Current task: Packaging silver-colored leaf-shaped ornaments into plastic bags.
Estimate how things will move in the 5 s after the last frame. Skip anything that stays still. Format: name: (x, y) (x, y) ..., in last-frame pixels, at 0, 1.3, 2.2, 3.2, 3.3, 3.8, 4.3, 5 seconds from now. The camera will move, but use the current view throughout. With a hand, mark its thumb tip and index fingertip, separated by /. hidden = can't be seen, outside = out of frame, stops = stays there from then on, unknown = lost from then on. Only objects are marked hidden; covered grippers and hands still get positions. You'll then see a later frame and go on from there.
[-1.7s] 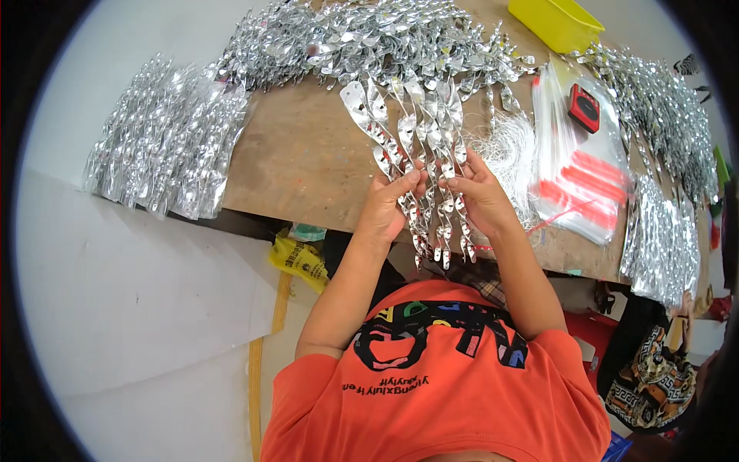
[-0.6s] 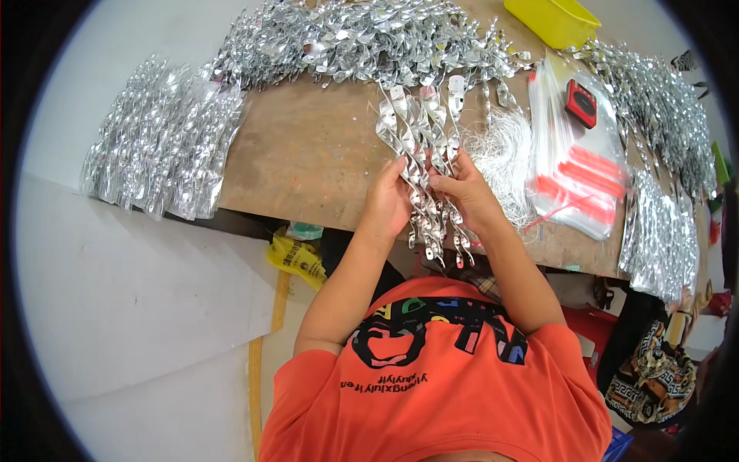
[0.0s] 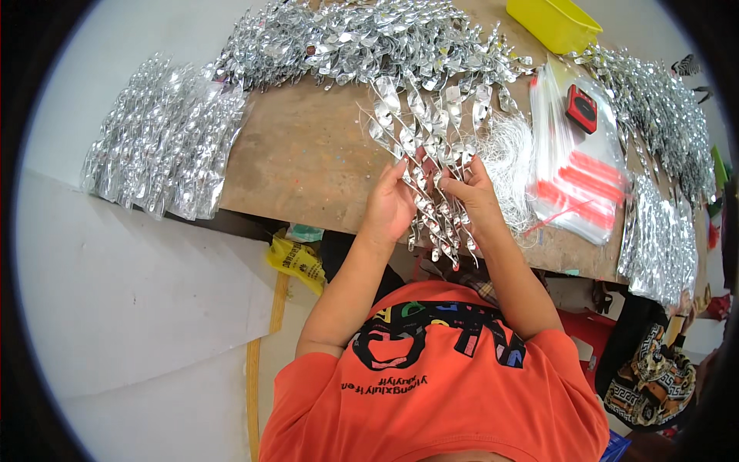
bunch of silver twisted ornaments: (431, 171) (431, 172) (432, 171) (426, 176) (426, 178) (410, 178) (405, 178) (401, 176)
left hand: (398, 162)/(414, 151) (405, 164)/(417, 151) (426, 171)/(415, 150) (401, 166)/(381, 139) (398, 170)/(375, 140) (410, 188)/(393, 150) (396, 186)/(386, 152) unknown
right hand: (442, 182)/(450, 153) (440, 185)/(450, 155) (440, 180)/(447, 159) (443, 173)/(467, 142) (443, 174)/(471, 145) (427, 183)/(448, 147) (435, 186)/(444, 155) (440, 187)/(435, 160)

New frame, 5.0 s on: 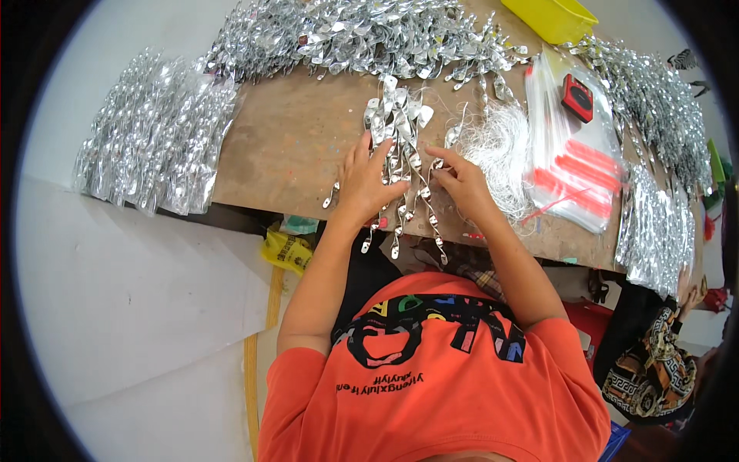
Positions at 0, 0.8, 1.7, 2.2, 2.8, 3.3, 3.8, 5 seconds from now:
bunch of silver twisted ornaments: (395, 165) (393, 166) (393, 165) (394, 165) (382, 163) stops
right hand: (435, 175)/(430, 148) (430, 190)/(419, 181) (434, 166)/(426, 157) (450, 199)/(445, 194) (421, 180)/(401, 169) (415, 176)/(396, 171) (400, 180)/(379, 170) (385, 167)/(373, 163)

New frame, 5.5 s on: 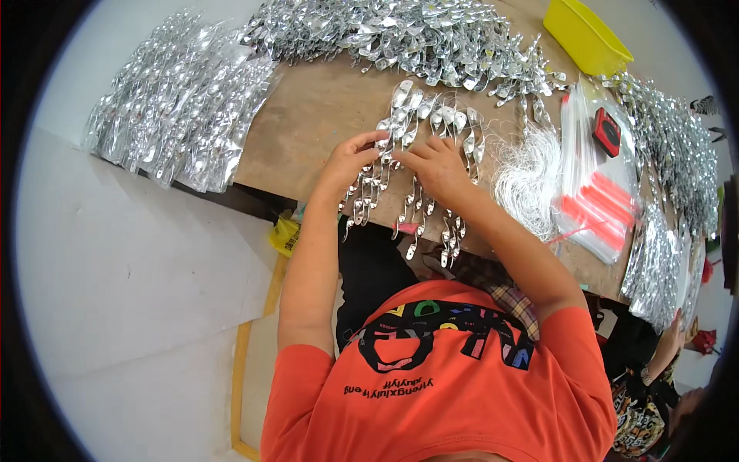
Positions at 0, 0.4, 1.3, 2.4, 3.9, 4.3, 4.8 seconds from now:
left hand: (378, 154)/(386, 137) (372, 148)/(379, 132) (364, 142)/(366, 129) (362, 142)/(364, 129) (366, 141)/(369, 128) (362, 139)/(366, 128) (371, 144)/(375, 126)
right hand: (416, 167)/(399, 157) (411, 162)/(392, 153) (423, 158)/(405, 153) (465, 204)/(447, 196) (407, 177)/(384, 170) (401, 179)/(377, 173) (437, 179)/(415, 165)

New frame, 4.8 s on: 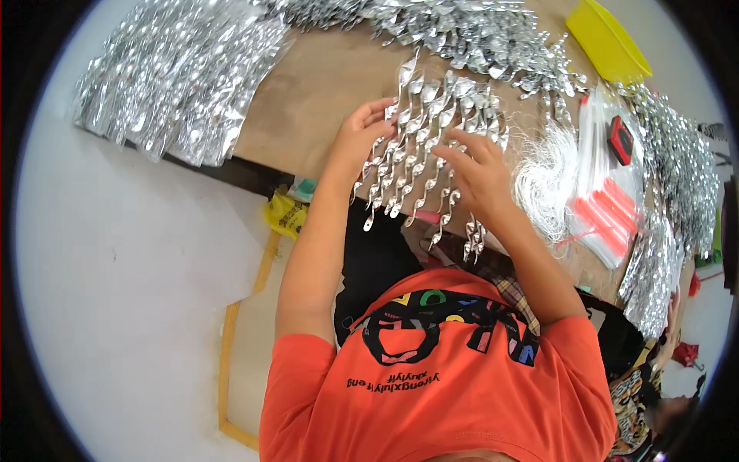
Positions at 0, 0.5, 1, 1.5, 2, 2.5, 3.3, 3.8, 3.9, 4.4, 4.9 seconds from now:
bunch of silver twisted ornaments: (430, 154) (450, 158) (447, 155) (446, 156) (436, 153) (429, 152) (429, 150) (438, 154) stops
left hand: (389, 124)/(393, 105) (417, 148)/(411, 118) (431, 161)/(422, 127) (426, 164)/(418, 133) (408, 154)/(402, 143) (381, 130)/(375, 109) (395, 118)/(386, 101) (432, 166)/(430, 143) (428, 163)/(428, 143) (407, 149)/(403, 127) (409, 146)/(398, 121)
right hand: (458, 168)/(438, 152) (471, 200)/(483, 163) (465, 189)/(474, 155) (464, 187)/(470, 153) (453, 190)/(460, 156) (451, 197)/(456, 165) (448, 201)/(452, 172) stops

